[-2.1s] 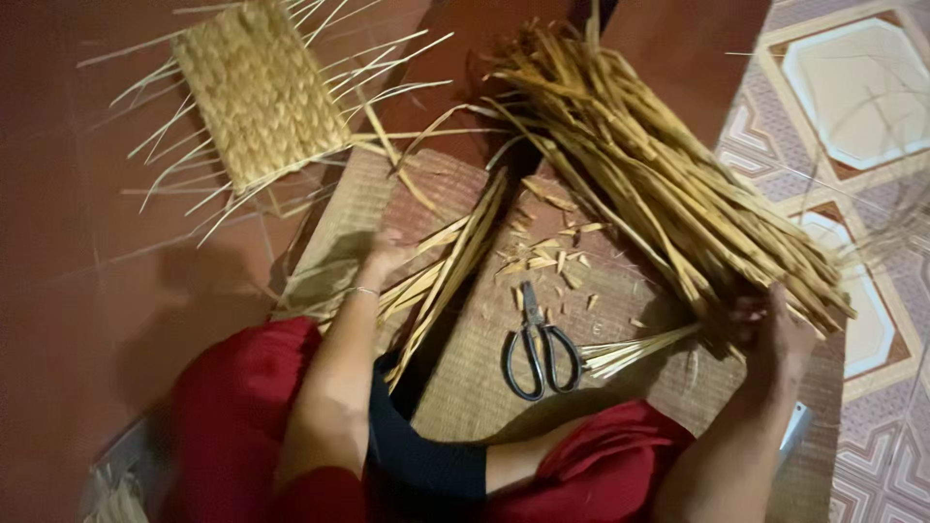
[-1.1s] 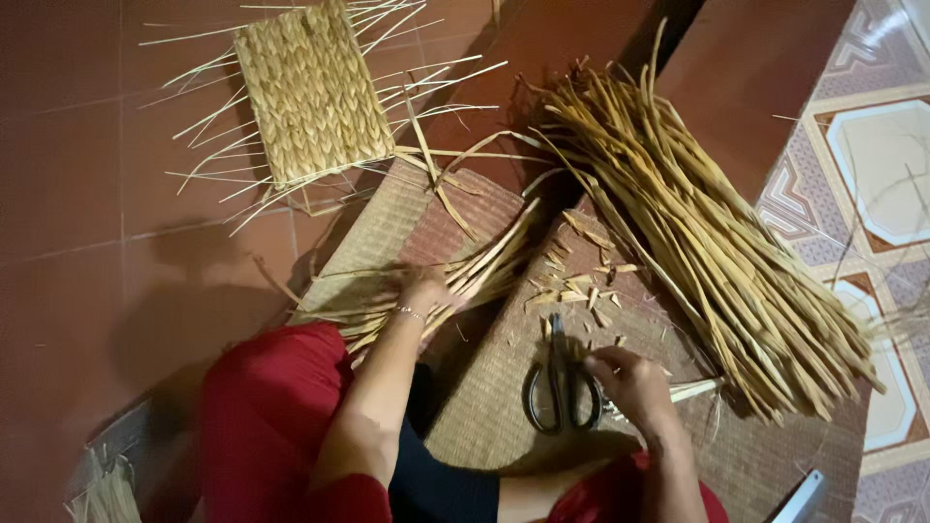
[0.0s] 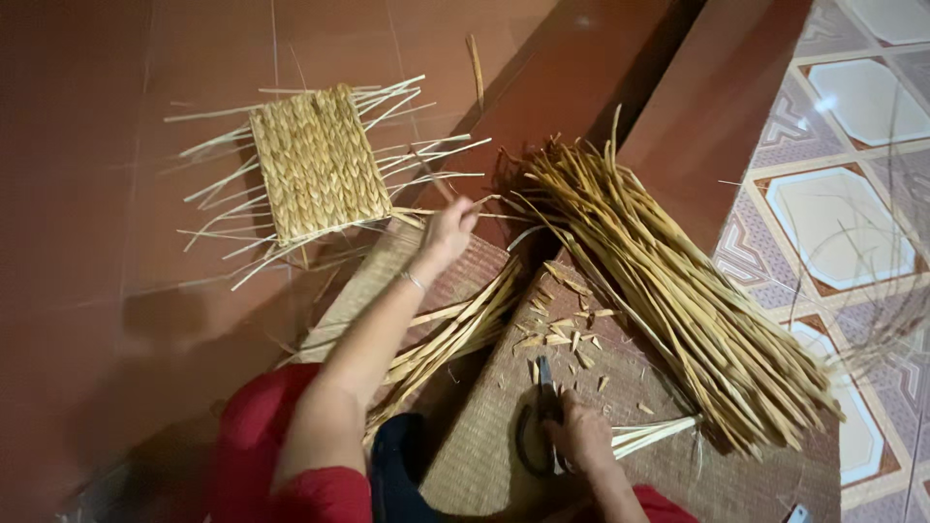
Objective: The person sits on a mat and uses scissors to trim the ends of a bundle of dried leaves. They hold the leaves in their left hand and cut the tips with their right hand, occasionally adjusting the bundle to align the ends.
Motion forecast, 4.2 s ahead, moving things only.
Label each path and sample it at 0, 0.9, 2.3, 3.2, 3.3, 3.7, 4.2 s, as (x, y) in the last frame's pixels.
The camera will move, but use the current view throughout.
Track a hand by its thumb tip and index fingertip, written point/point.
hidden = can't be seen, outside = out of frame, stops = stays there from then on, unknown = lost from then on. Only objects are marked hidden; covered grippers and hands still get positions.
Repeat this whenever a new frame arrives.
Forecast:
black-handled scissors: (546, 415) (563, 425) (502, 431) (518, 414) (517, 410) (516, 413) (575, 408)
long dried leaf strand: (448, 196) (542, 184) (528, 177) (512, 184) (510, 184) (486, 179) hidden
left hand: (471, 220)/(477, 222) (545, 16)/(578, 36) (233, 4)/(246, 75) (181, 19)/(220, 69) (179, 15)/(217, 65) (187, 25)/(236, 65) (380, 112)/(385, 128)
right hand: (546, 423)/(563, 402) (552, 416)/(558, 394) (530, 393)/(470, 400) (559, 395)/(492, 380) (559, 395)/(494, 380) (543, 388)/(492, 384) (591, 382)/(559, 378)

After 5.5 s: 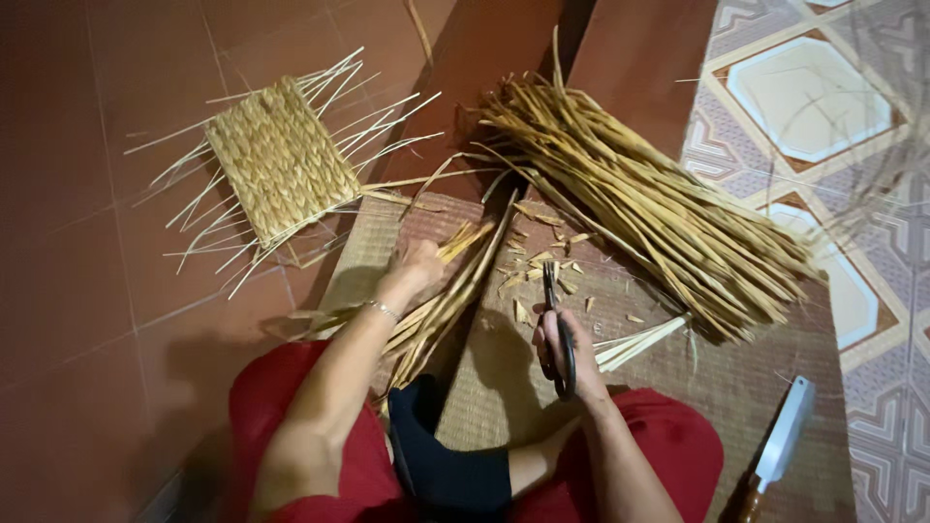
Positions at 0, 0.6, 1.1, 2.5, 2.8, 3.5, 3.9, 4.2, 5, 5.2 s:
black-handled scissors: (555, 331) (636, 330) (608, 341) (549, 383) (550, 377) (549, 378) (550, 373) (553, 372) (600, 370) (611, 363)
small bunch of dried leaves: (439, 283) (555, 343) (542, 338) (505, 340) (507, 340) (509, 346) (512, 345) (510, 348) (527, 352) (541, 355)
thick dried leaf stalk: hidden hidden hidden hidden hidden hidden hidden hidden (549, 357) (558, 428)
left hand: (436, 260)/(434, 266) (514, 360)/(509, 358) (551, 342)/(547, 337) (525, 305)/(525, 297) (529, 304)/(522, 295) (528, 311)/(527, 310) (532, 307)/(524, 308) (538, 318)/(526, 317) (547, 320)/(560, 323) (553, 343)/(543, 366)
right hand: (549, 316)/(538, 313) (620, 316)/(637, 293) (589, 332)/(602, 300) (534, 364)/(543, 322) (541, 362)/(534, 340) (538, 356)/(538, 329) (541, 359)/(534, 347) (550, 359)/(544, 327) (611, 346)/(587, 329) (586, 341)/(604, 319)

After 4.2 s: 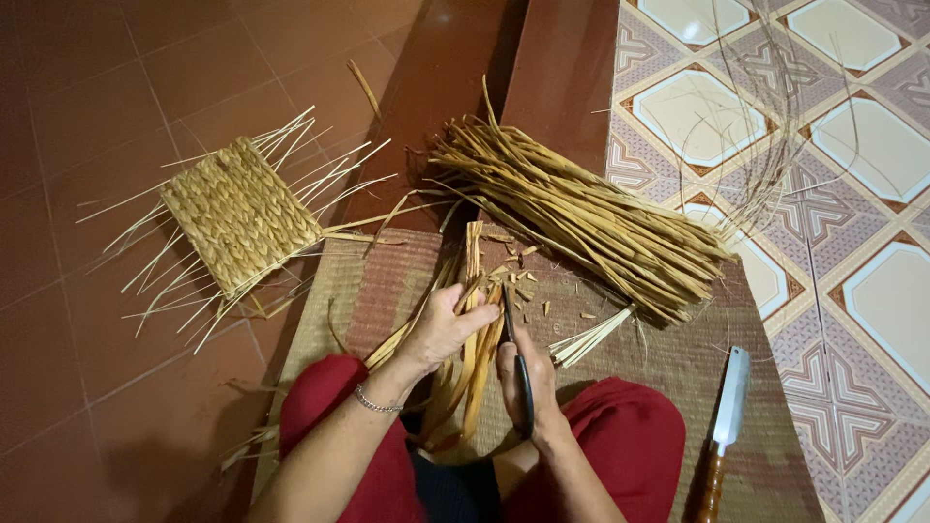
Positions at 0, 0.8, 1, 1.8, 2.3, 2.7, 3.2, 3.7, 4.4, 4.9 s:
black-handled scissors: (516, 357) (556, 348) (564, 339) (539, 322) (488, 359) (484, 362) (493, 363) (496, 359) (550, 330) (543, 337)
small bunch of dried leaves: (471, 334) (487, 338) (497, 338) (469, 352) (449, 339) (453, 340) (456, 347) (456, 350) (390, 319) (407, 344)
thick dried leaf stalk: hidden (513, 347) (531, 409) (491, 399) stops
left hand: (494, 310)/(484, 310) (503, 311)/(516, 313) (512, 330)/(507, 354) (488, 318)/(486, 327) (465, 304)/(458, 306) (460, 300)/(459, 304) (467, 307)/(465, 321) (469, 314)/(466, 324) (403, 243)/(406, 248) (423, 285)/(421, 294)
right hand: (511, 345)/(503, 319) (561, 324)/(540, 315) (539, 322)/(553, 302) (512, 315)/(523, 289) (470, 342)/(472, 310) (472, 346)/(478, 321) (483, 344)/(478, 338) (488, 345)/(480, 337) (561, 298)/(530, 302) (545, 305)/(523, 312)

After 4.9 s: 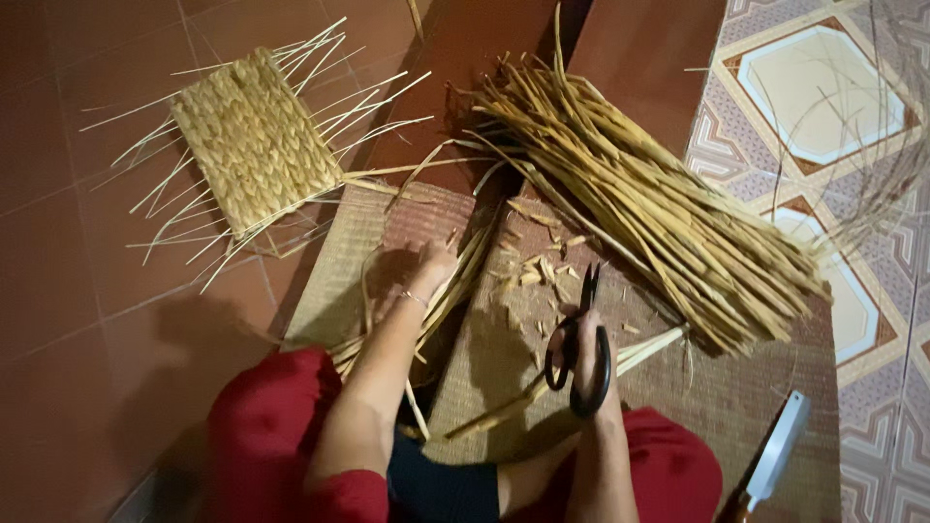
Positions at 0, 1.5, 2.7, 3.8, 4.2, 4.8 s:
black-handled scissors: (583, 346) (601, 352) (530, 363) (537, 353) (576, 340) (566, 337)
small bunch of dried leaves: (429, 305) (511, 349) (483, 325) (485, 330) (428, 276) (444, 293)
left hand: (455, 245)/(451, 253) (537, 327)/(540, 319) (512, 288)/(514, 277) (523, 303)/(523, 297) (446, 208)/(443, 209) (468, 249)/(458, 252)
right hand: (594, 312)/(564, 309) (571, 333)/(599, 301) (516, 343)/(517, 314) (538, 331)/(527, 334) (596, 310)/(560, 303) (575, 306)/(548, 301)

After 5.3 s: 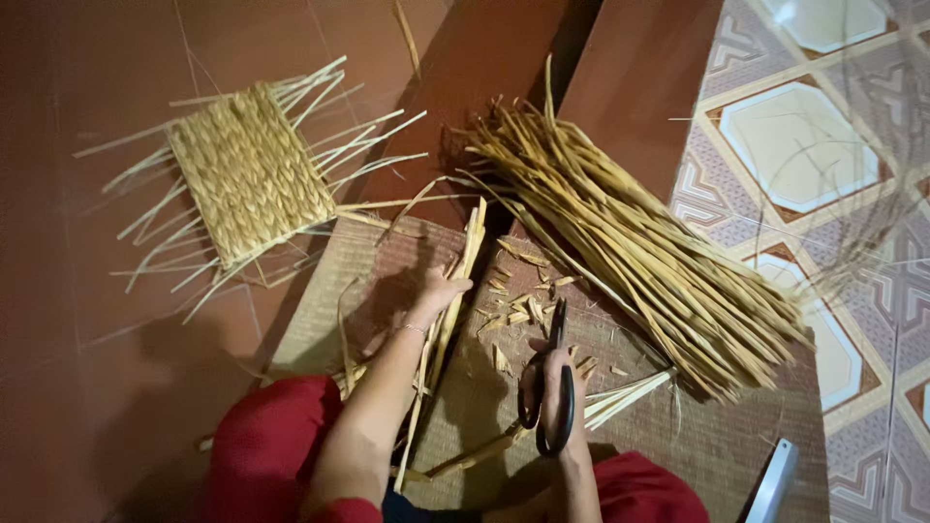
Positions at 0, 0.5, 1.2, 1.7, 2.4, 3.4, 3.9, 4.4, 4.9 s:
black-handled scissors: (551, 381) (590, 399) (580, 394) (595, 402) (548, 403) (522, 423) (548, 423) (587, 395) (561, 392)
small bunch of dried leaves: (450, 298) (506, 387) (502, 395) (497, 402) (482, 395) (465, 378) (463, 381) (397, 323) (402, 338)
left hand: (467, 281)/(454, 274) (516, 407)/(513, 374) (518, 381)/(512, 381) (522, 393)/(524, 387) (517, 365)/(512, 361) (492, 347)/(493, 345) (490, 350)/(483, 356) (416, 262)/(424, 272) (436, 302)/(428, 293)
right hand: (559, 352)/(532, 346) (556, 377)/(584, 349) (552, 376)/(560, 371) (575, 386)/(590, 354) (522, 392)/(535, 361) (522, 399)/(501, 416) (525, 416)/(517, 386) (570, 373)/(571, 366) (541, 373)/(553, 357)

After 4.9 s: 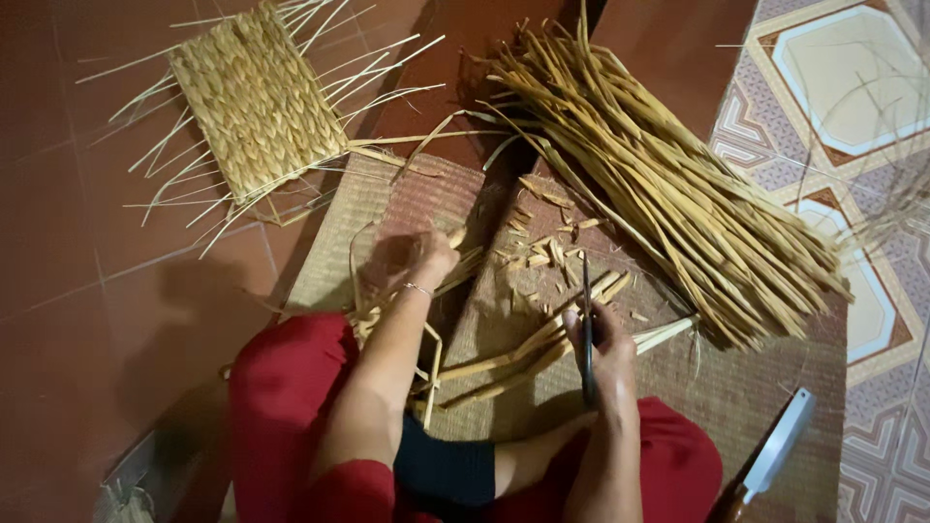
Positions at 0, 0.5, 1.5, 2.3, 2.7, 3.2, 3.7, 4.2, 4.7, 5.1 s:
black-handled scissors: (587, 334) (583, 325) (555, 361) (544, 355) (545, 355) (536, 354) (540, 360) (555, 355) (572, 353) (574, 346)
small bunch of dried leaves: (424, 279) (430, 271) (490, 310) (495, 309) (496, 310) (491, 304) (498, 317) (500, 323) (514, 323) (508, 315)
left hand: (460, 244)/(452, 235) (463, 237)/(450, 223) (522, 294)/(514, 300) (527, 296)/(519, 298) (530, 292)/(518, 300) (523, 288)/(516, 292) (535, 302)/(530, 299) (540, 315)/(530, 310) (554, 334)/(557, 308) (535, 301)/(526, 307)
right hand: (568, 314)/(580, 300) (563, 310)/(575, 293) (543, 350)/(541, 304) (536, 339)/(532, 309) (539, 340)/(529, 320) (532, 339)/(515, 330) (540, 338)/(527, 329) (558, 333)/(535, 340) (550, 341)/(564, 304) (541, 337)/(559, 306)

